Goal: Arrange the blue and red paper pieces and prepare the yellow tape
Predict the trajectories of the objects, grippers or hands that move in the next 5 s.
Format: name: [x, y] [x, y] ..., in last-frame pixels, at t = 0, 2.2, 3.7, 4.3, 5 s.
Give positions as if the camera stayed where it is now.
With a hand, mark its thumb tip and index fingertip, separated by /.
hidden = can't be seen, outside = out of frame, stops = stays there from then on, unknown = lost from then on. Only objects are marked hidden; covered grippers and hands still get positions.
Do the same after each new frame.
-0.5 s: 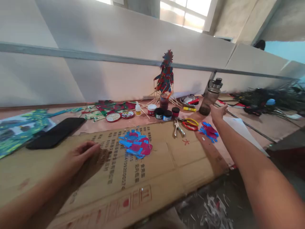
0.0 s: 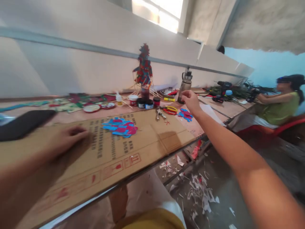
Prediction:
blue and red paper pieces: [121, 127] [127, 108] [106, 134] [110, 129] [122, 124]
left hand: [94, 131]/[89, 134] [90, 116]/[90, 124] [90, 114]/[92, 128] [87, 116]/[89, 130] [91, 118]/[89, 130]
right hand: [178, 94]/[179, 94] [127, 109]/[130, 104] [110, 123]/[114, 122] [111, 137]/[104, 128] [159, 115]/[162, 107]

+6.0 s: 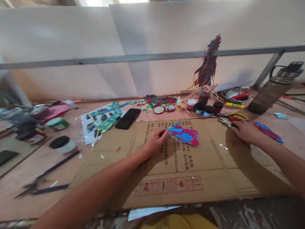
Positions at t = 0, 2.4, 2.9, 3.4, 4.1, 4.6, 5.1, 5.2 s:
blue and red paper pieces: [184, 134] [182, 128] [185, 129] [184, 134] stops
yellow tape roll: hidden [73, 125] [103, 123] [151, 118] [167, 129] [149, 120] [153, 118] [153, 117]
left hand: [170, 131]/[167, 139] [86, 126]/[75, 124] unknown

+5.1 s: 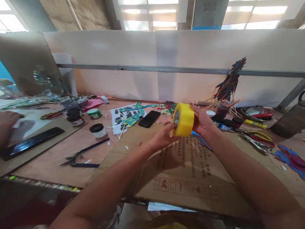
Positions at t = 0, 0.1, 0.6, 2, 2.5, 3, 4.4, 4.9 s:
yellow tape roll: [183, 120] [184, 119] [179, 123] [176, 144] [176, 144] [176, 144] [187, 135] [179, 135]
left hand: [183, 141]/[181, 128] [184, 137]/[183, 127] [180, 132]/[178, 127] [121, 158]/[113, 152] [118, 147]/[110, 153] [139, 148]/[137, 143] [177, 126]/[186, 127] [172, 122]/[186, 127]
right hand: [188, 102]/[183, 109] [189, 103]/[185, 112] [220, 131]/[219, 132] unknown

